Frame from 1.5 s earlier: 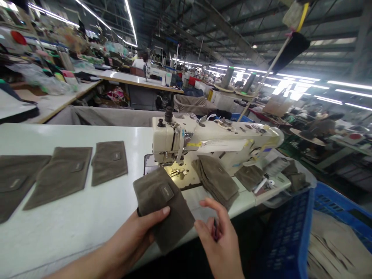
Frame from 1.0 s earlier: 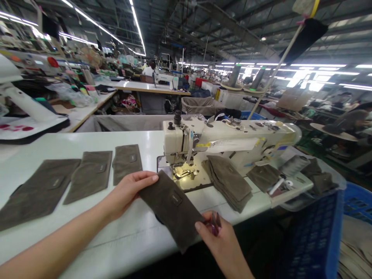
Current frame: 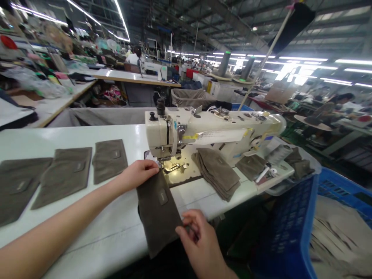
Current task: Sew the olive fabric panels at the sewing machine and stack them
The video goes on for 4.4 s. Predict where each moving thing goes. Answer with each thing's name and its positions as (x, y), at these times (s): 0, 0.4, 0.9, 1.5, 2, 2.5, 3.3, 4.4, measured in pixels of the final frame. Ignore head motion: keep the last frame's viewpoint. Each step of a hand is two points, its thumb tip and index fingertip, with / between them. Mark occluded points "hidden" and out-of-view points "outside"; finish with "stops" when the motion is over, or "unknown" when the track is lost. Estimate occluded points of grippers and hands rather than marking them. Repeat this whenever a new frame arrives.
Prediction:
pink thread snips: (191, 232) (187, 247) (179, 246) (176, 243) (172, 241) (177, 251) (174, 228) (168, 194)
olive fabric panel with label: (158, 211) (153, 209) (152, 206) (151, 204) (149, 202) (149, 192) (149, 183) (148, 163)
left hand: (160, 169)/(158, 174) (159, 170)/(156, 173) (158, 168)/(154, 172) (157, 166)/(153, 171) (157, 164)/(153, 169) (153, 233)/(167, 226) (154, 223)/(167, 215) (155, 193)/(164, 187)
right hand: (179, 229)/(179, 219) (184, 233)/(174, 240) (178, 230)/(172, 235) (178, 230)/(171, 234) (177, 228)/(168, 232) (175, 237)/(166, 233) (174, 222)/(164, 215) (171, 190)/(163, 187)

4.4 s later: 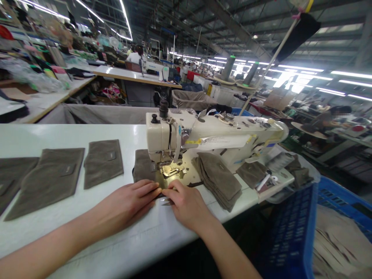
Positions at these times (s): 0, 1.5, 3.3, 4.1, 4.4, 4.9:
pink thread snips: (166, 201) (169, 202) hidden (207, 238) (208, 232) (216, 225)
olive fabric panel with label: (146, 169) (145, 154) (111, 162) stops
olive fabric panel with label: hidden hidden (164, 229) (156, 224) (157, 215) (165, 226)
left hand: (153, 201)/(162, 194) (152, 178)/(160, 174) (165, 218)/(169, 205) (154, 182)/(149, 182) (151, 179)/(148, 181) (156, 191)/(152, 191)

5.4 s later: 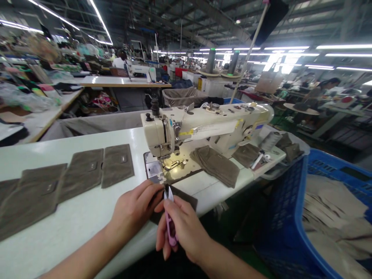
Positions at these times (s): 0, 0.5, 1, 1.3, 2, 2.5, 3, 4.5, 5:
pink thread snips: (170, 217) (170, 217) (168, 217) (166, 216) (204, 193) (197, 216) (194, 220) hidden hidden
olive fabric panel with label: (180, 201) (180, 202) (181, 201) (180, 202) (165, 206) (157, 211) (161, 210) (157, 204) (156, 203)
left hand: (160, 192)/(163, 189) (160, 194)/(162, 189) (156, 199)/(164, 189) (158, 197)/(163, 189) (157, 180)/(154, 181) (153, 170)/(153, 175) (161, 169)/(158, 174) (159, 165)/(154, 171) (158, 164)/(154, 170)
right hand: (163, 195)/(156, 211) (162, 199)/(157, 211) (164, 193)/(157, 208) (163, 195)/(156, 211) (195, 200)/(191, 195) (187, 217)/(196, 221) (184, 222)/(181, 221) (187, 220)/(181, 225) (185, 218)/(180, 224)

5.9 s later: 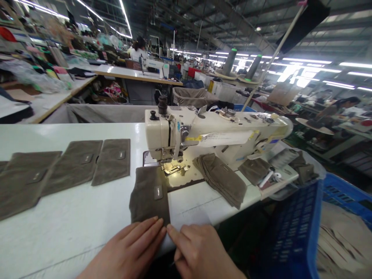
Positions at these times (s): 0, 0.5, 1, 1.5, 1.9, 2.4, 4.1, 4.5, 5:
pink thread snips: (175, 260) (174, 239) (171, 217) (169, 202) (212, 184) (232, 191) (188, 257) (198, 226) (208, 217)
olive fabric panel with label: (150, 199) (149, 188) (149, 177) (147, 167) (146, 161) (143, 153) (119, 158) stops
olive fabric panel with label: hidden hidden hidden hidden hidden hidden (144, 222) (155, 223) (158, 203)
left hand: (143, 244)/(167, 232) (147, 233)/(167, 222) (154, 214)/(166, 208) (155, 200)/(166, 194) (153, 190)/(164, 186) (153, 178)/(162, 176) (141, 207)/(150, 199) (145, 187)/(147, 185) (146, 173)/(149, 175)
right hand: (180, 250)/(165, 229) (178, 234)/(165, 221) (174, 214)/(166, 208) (171, 200)/(165, 194) (209, 181)/(206, 179) (225, 184)/(222, 190) (157, 253)/(165, 232) (173, 224)/(178, 230) (189, 216)/(193, 209)

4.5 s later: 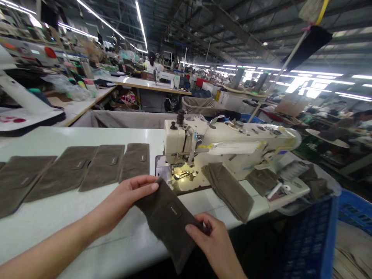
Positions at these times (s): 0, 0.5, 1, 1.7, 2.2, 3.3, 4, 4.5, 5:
pink thread snips: (207, 229) (217, 221) (202, 243) (191, 254) (185, 252) (184, 261) (183, 244) (181, 228) hidden
olive fabric panel with label: (169, 221) (171, 203) (166, 218) (165, 214) (163, 212) (164, 204) (163, 195) (162, 184) (163, 174)
left hand: (163, 187)/(163, 186) (161, 175)/(163, 177) (170, 177)/(165, 179) (171, 173)/(166, 178) (168, 171)/(166, 176) (169, 205)/(171, 209) (164, 235)/(177, 230) (166, 221)/(175, 217) (168, 207)/(176, 203)
right hand: (185, 225)/(188, 231) (200, 218)/(202, 212) (189, 240)/(193, 240) (192, 240)/(184, 247) (184, 242)/(184, 247) (185, 251)/(178, 242) (186, 240)/(177, 234) (183, 225)/(177, 220) (182, 209)/(177, 205)

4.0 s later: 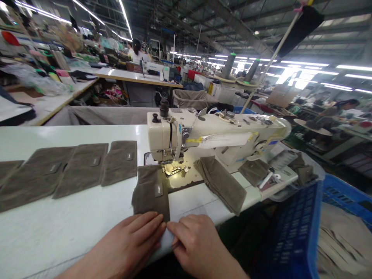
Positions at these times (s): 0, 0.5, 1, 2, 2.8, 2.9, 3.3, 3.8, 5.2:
pink thread snips: (175, 244) (172, 227) hidden hidden hidden hidden hidden hidden (158, 194)
olive fabric panel with label: (151, 195) (150, 184) (150, 173) (146, 157) (145, 153) (143, 152) (139, 167) (134, 177) (96, 199)
left hand: (152, 239)/(167, 230) (154, 224)/(165, 217) (157, 208)/(166, 203) (155, 183)/(163, 182) (156, 177)/(163, 175) (156, 176)/(163, 172) (145, 194)/(152, 180) (130, 166)/(120, 175) (81, 201)/(81, 182)
right hand: (178, 239)/(168, 234) (174, 224)/(167, 220) (173, 208)/(167, 204) (169, 195)/(165, 189) (175, 200)/(168, 193) (171, 198)/(167, 192) (172, 193)/(170, 192) (174, 196)/(169, 194) (138, 195)/(136, 196)

